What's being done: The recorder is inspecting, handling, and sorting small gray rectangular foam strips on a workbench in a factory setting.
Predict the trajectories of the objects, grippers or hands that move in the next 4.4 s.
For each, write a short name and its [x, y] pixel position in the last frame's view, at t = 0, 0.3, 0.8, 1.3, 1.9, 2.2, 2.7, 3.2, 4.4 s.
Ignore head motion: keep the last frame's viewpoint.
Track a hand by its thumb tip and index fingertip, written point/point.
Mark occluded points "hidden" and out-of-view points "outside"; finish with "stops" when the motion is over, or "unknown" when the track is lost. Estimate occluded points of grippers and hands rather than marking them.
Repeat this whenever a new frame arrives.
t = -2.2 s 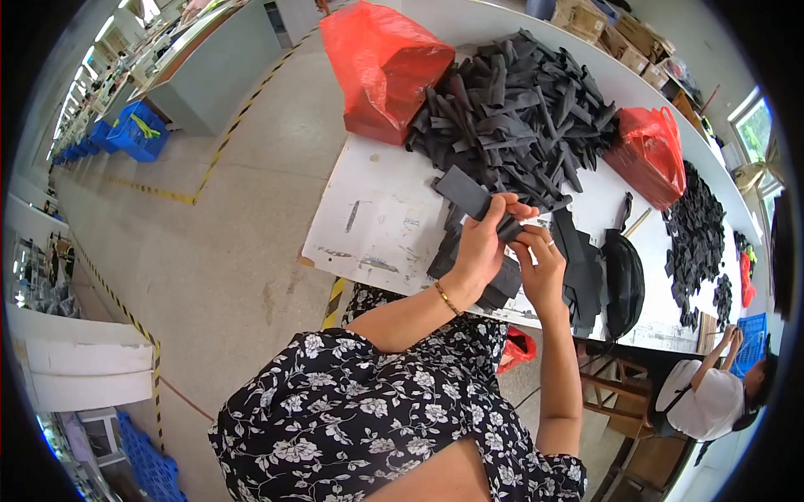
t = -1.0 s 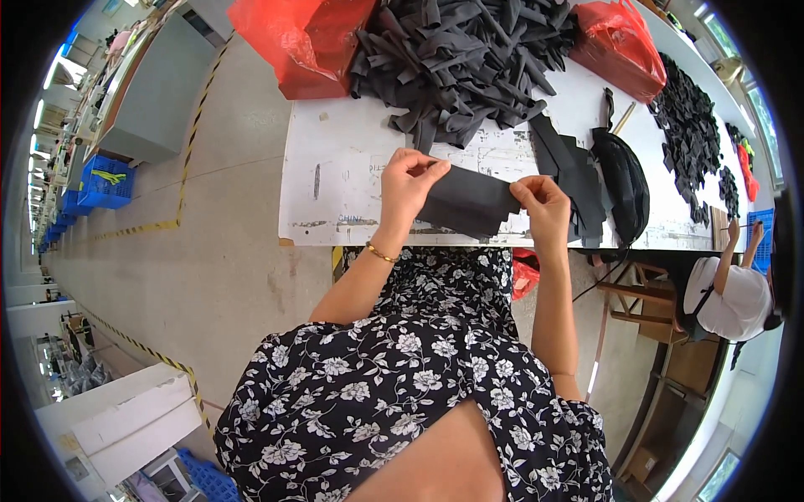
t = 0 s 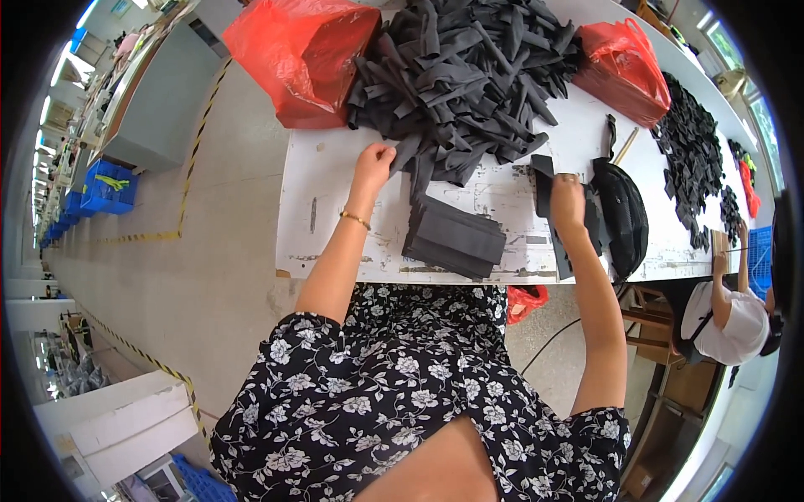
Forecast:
gray fabric sleeve: [404, 153] [396, 145] [414, 162] [424, 165] [422, 164] [422, 159] [426, 163] [390, 166] [425, 173]
black stiffener strip: [565, 201] [563, 175] [462, 223] [484, 202] [498, 190] [501, 184] [500, 189] [476, 210] hidden
left hand: [396, 151]/[392, 151] [380, 153]/[395, 160] [414, 161]/[416, 152] [418, 162]/[428, 155] [428, 171]/[425, 149] [427, 167]/[426, 144] [433, 173]/[426, 142] [442, 157]/[463, 161] [437, 158]/[467, 154]
right hand: [559, 188]/[558, 181] [552, 191]/[566, 180] [468, 242]/[467, 209] [499, 219]/[490, 198] [517, 208]/[507, 188] [514, 200]/[509, 182] [515, 206]/[506, 187] [477, 228]/[486, 207] [485, 211]/[489, 209]

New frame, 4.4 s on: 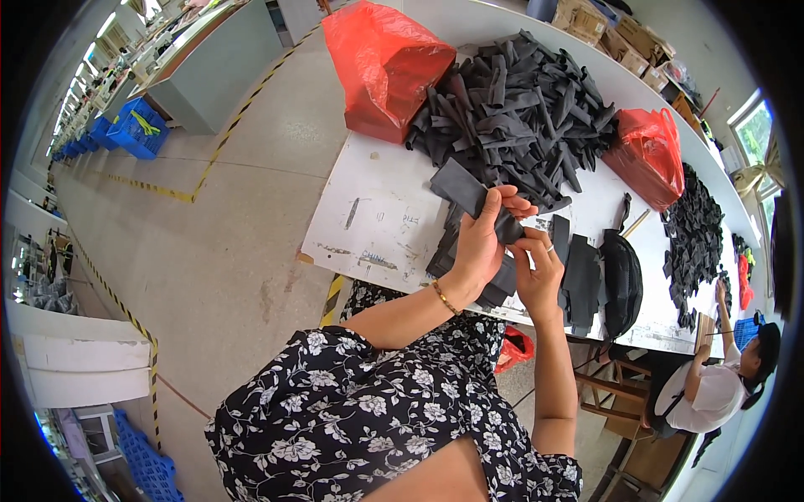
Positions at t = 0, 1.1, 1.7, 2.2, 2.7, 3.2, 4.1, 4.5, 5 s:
stack of gray strips: [467, 264] [467, 264] [467, 264] [467, 264] [462, 259] [462, 265] [446, 284] [447, 280] [442, 250]
gray fabric sleeve: [475, 200] [472, 202] [479, 213] [488, 261] [472, 252] hidden hidden hidden hidden
left hand: [491, 189]/[513, 192] [469, 185]/[496, 160] [448, 179]/[457, 173] [476, 241]/[471, 231] [464, 306]/[477, 288] [463, 311]/[474, 295] [449, 309]/[457, 258] [444, 304]/[455, 239] [437, 287]/[439, 221]
right hand: [515, 245]/[519, 244] [515, 224]/[517, 221] [516, 228]/[519, 228] [518, 271]/[521, 271] [480, 267]/[491, 236] [483, 277]/[487, 259] [457, 314]/[481, 269] [456, 316]/[478, 281] [444, 296]/[468, 235]

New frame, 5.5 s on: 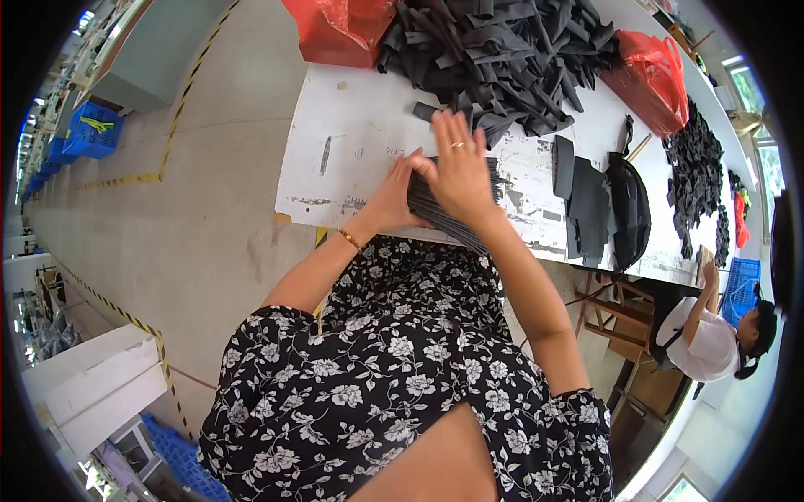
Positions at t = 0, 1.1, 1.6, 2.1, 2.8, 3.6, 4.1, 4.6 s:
stack of gray strips: [442, 201] [461, 193] [456, 188] [450, 186] [424, 164] [334, 88] [351, 90] [351, 90]
gray fabric sleeve: [463, 127] [463, 127] [463, 127] [463, 127] [463, 127] [463, 127] [466, 128] [464, 150]
left hand: [430, 225]/[421, 152] [437, 222]/[425, 146] [436, 224]/[425, 146] [429, 214]/[427, 151] [393, 190]/[339, 123] [350, 173]/[324, 147] [429, 144]/[430, 147] [447, 144]/[452, 156]
right hand: [412, 161]/[442, 115] [523, 161]/[504, 136] [479, 233]/[484, 172] [462, 237]/[466, 150] [445, 191]/[447, 145] [332, 132]/[338, 69] [472, 152]/[484, 154] [468, 166]/[470, 162]

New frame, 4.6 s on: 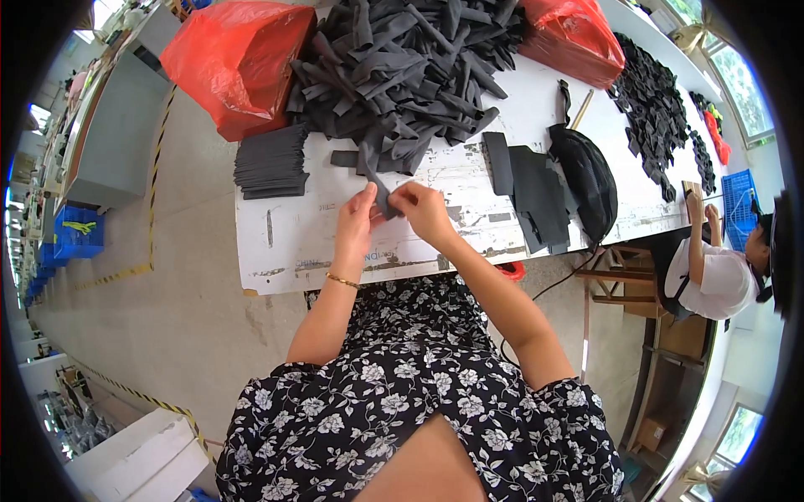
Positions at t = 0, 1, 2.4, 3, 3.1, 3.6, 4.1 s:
gray fabric sleeve: [378, 190] [360, 188] [374, 190] [385, 185] [377, 183] [353, 187] [355, 190]
black stiffener strip: hidden [466, 178] [437, 206] [451, 206] [445, 204] [415, 215] [410, 212]
left hand: [370, 185]/[381, 193] [356, 181]/[366, 181] [375, 181]/[383, 178] [385, 178]/[397, 176] [386, 182]/[391, 173] [391, 182]/[408, 180] [391, 183]/[411, 179]
right hand: [397, 197]/[398, 193] [455, 198]/[469, 184] [426, 212]/[422, 194] [442, 212]/[428, 197] [431, 210]/[427, 188] [420, 230]/[422, 211] [413, 221]/[413, 207]

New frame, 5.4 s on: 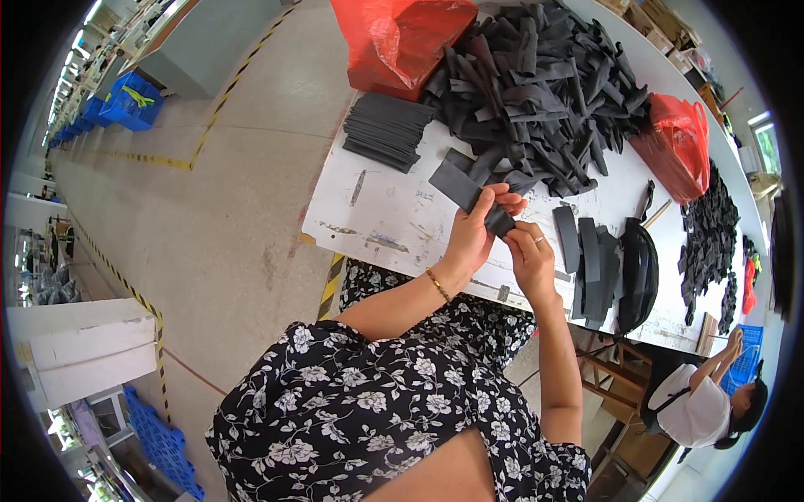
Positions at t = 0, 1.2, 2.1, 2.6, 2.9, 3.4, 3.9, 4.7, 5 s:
gray fabric sleeve: [470, 197] [506, 216] [518, 260] stops
gray fabric sleeve: hidden hidden [480, 164] [475, 184] [478, 173] [483, 181] [488, 182] [484, 189] [489, 197]
black stiffener strip: hidden hidden [560, 224] [552, 228] [520, 244] [529, 236] [532, 227] [517, 232] hidden
left hand: [486, 187]/[505, 188] [462, 184]/[468, 184] [484, 159]/[472, 158] [470, 178]/[485, 189] [479, 168]/[488, 171] [491, 178]/[496, 184] [508, 196]/[500, 187] [517, 201]/[531, 206] [515, 201]/[529, 206]
right hand: [508, 237]/[512, 234] [513, 235]/[518, 234] [557, 244]/[559, 240] [540, 238]/[554, 234] [513, 256]/[531, 238] [524, 243]/[526, 224] [522, 237]/[534, 214] [512, 243]/[521, 234] [513, 252]/[523, 245]

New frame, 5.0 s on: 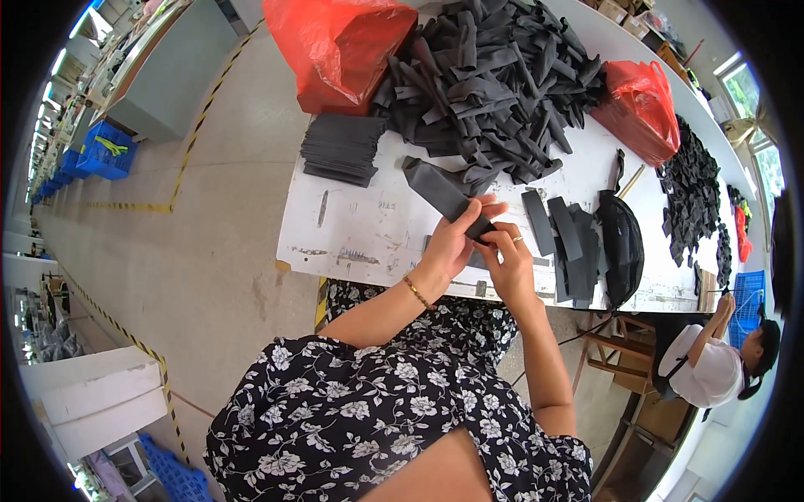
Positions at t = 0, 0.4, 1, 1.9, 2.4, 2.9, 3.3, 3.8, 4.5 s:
gray fabric sleeve: [446, 197] [457, 200] [472, 222] [446, 193] [456, 196] [459, 196] [452, 197] [456, 202] [455, 243]
left hand: [472, 196]/[488, 198] [467, 191]/[485, 192] [489, 223]/[503, 236] [460, 184]/[479, 186] [423, 169]/[427, 168] [422, 174]/[421, 161] [412, 164]/[421, 161] [405, 173]/[417, 171] [418, 209]/[429, 213]
right hand: [480, 246]/[488, 238] [485, 247]/[492, 239] [510, 194]/[506, 191] [476, 240]/[484, 235] [488, 240]/[494, 235] [501, 227]/[510, 215] [497, 219]/[505, 208] [483, 230]/[487, 227] [492, 243]/[492, 245]

